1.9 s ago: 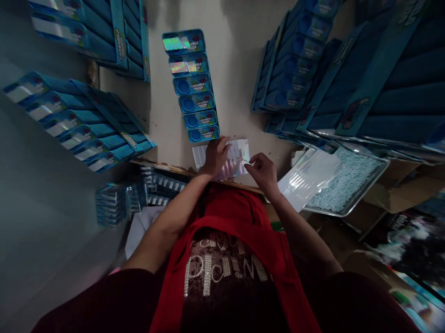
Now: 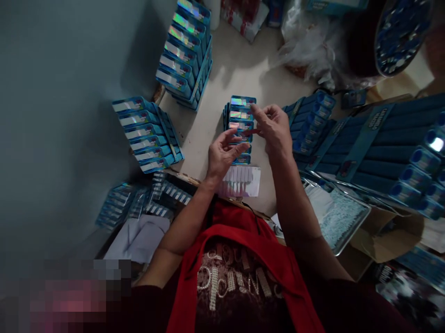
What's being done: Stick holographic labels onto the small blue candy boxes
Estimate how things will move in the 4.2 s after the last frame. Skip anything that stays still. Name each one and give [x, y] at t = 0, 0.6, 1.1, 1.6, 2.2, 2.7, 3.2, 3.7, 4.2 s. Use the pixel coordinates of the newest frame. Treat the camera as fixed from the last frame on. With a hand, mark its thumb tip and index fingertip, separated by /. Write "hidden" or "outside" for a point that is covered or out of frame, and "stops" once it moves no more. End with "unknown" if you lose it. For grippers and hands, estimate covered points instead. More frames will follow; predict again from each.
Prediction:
holographic label strip: [246, 133] [234, 138] [231, 137] [235, 137] stops
holographic label strip: hidden hidden hidden hidden hidden hidden [269, 187] [269, 186] [234, 149]
left hand: [247, 140]/[237, 135] [227, 134]/[222, 139] [224, 133]/[220, 138] [219, 158]/[219, 162] [248, 170]/[248, 171] [248, 170]/[246, 172] [259, 163]/[260, 172] [265, 183]/[255, 183] [227, 146]/[222, 148]
right hand: [253, 100]/[259, 116] [241, 131]/[258, 132] [238, 131]/[247, 131] [253, 136]/[259, 136] [257, 178]/[255, 170] [254, 181]/[251, 176] [271, 189]/[272, 192] [275, 186]/[276, 189] [240, 147]/[242, 152]

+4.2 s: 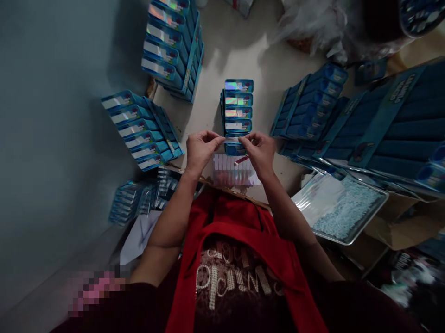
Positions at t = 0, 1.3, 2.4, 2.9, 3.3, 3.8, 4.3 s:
six-pack of blue candy boxes: [238, 118] [238, 118] [238, 118] [203, 67] outside [157, 53] [157, 53]
holographic label strip: [234, 113] [234, 113] [234, 113] [194, 55] hidden hidden hidden
holographic label strip: [234, 126] [234, 126] [234, 126] [192, 75] hidden hidden hidden
holographic label strip: [232, 139] [233, 138] [233, 138] [190, 94] hidden hidden hidden
holographic label strip: [241, 160] [238, 157] [234, 150] [195, 120] hidden hidden hidden
left hand: [225, 137]/[220, 140] [237, 161]/[229, 165] [216, 131]/[210, 126] unknown
right hand: [240, 136]/[241, 142] [240, 151]/[255, 146] [248, 130]/[257, 115] [215, 83]/[214, 49] [182, 32]/[178, 34] [262, 171]/[263, 172] [260, 174]/[262, 165]

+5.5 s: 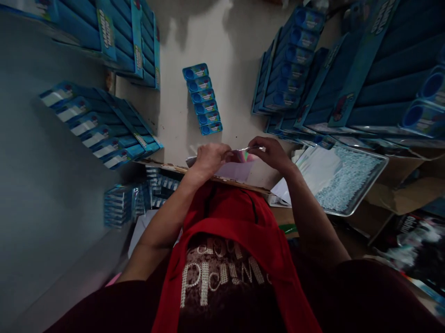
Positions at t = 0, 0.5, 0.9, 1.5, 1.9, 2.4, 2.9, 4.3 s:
holographic label sheet with white backing: [233, 165] [232, 164] [229, 156] [231, 169] [228, 164] [228, 164] [226, 160] [226, 160]
holographic label strip: hidden hidden hidden hidden hidden [204, 157] [193, 144] [191, 76]
left hand: [230, 154]/[229, 155] [216, 151]/[211, 152] [202, 143]/[197, 144] [201, 146]/[198, 150] [202, 149]/[204, 150] [202, 149]/[201, 151] [180, 128]/[185, 132] [183, 76]/[179, 77]
right hand: [246, 150]/[248, 149] [242, 152]/[246, 153] [248, 139]/[255, 139] [249, 134]/[255, 142] [210, 149]/[207, 144] [209, 161]/[203, 157] [194, 142]/[205, 148] [198, 68]/[203, 75]

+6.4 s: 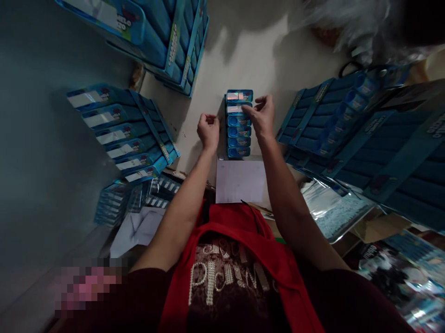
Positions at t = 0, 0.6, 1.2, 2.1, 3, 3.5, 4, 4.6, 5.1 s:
holographic label strip: hidden hidden hidden [228, 175] [231, 145] [231, 119] [236, 119] stops
holographic label strip: hidden hidden hidden hidden [242, 164] [239, 138] [238, 138] [236, 140] [234, 131]
left hand: [221, 116]/[215, 122] [224, 161]/[221, 159] [223, 165]/[219, 164] [217, 162]/[215, 162] [228, 142]/[223, 145] [225, 118]/[223, 124] [221, 119]/[216, 121] [230, 136]/[224, 141] [229, 129]/[224, 132]
right hand: [250, 105]/[259, 105] [246, 170]/[244, 167] [231, 173]/[225, 165] [229, 179]/[228, 181] [236, 142]/[239, 147] [240, 113]/[242, 119] unknown

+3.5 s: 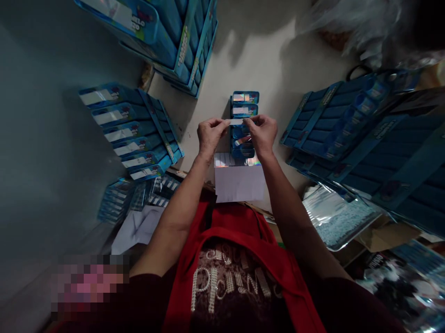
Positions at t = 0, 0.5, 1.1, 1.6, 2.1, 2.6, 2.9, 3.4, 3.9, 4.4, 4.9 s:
holographic label strip: hidden hidden hidden hidden hidden hidden hidden [245, 183] [236, 156] [236, 143] [239, 144]
left hand: [229, 120]/[227, 126] [226, 121]/[220, 123] [234, 138]/[228, 142] [232, 130]/[227, 134] [226, 161]/[223, 153] [227, 167]/[230, 165] [227, 167]/[229, 166] [222, 158]/[222, 157] [231, 150]/[228, 155] [230, 141]/[229, 145] [230, 150]/[226, 151]

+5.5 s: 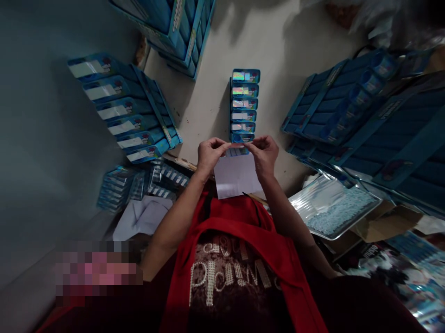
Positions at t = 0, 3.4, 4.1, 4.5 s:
holographic label sheet with white backing: [237, 173] [229, 177] [228, 187] [225, 182]
left hand: [233, 142]/[227, 146] [232, 97]/[236, 92] [226, 167]/[226, 168] [224, 166]/[224, 167]
right hand: [245, 139]/[255, 141] [248, 162]/[256, 150] [243, 175]/[237, 166] [234, 174]/[226, 166]

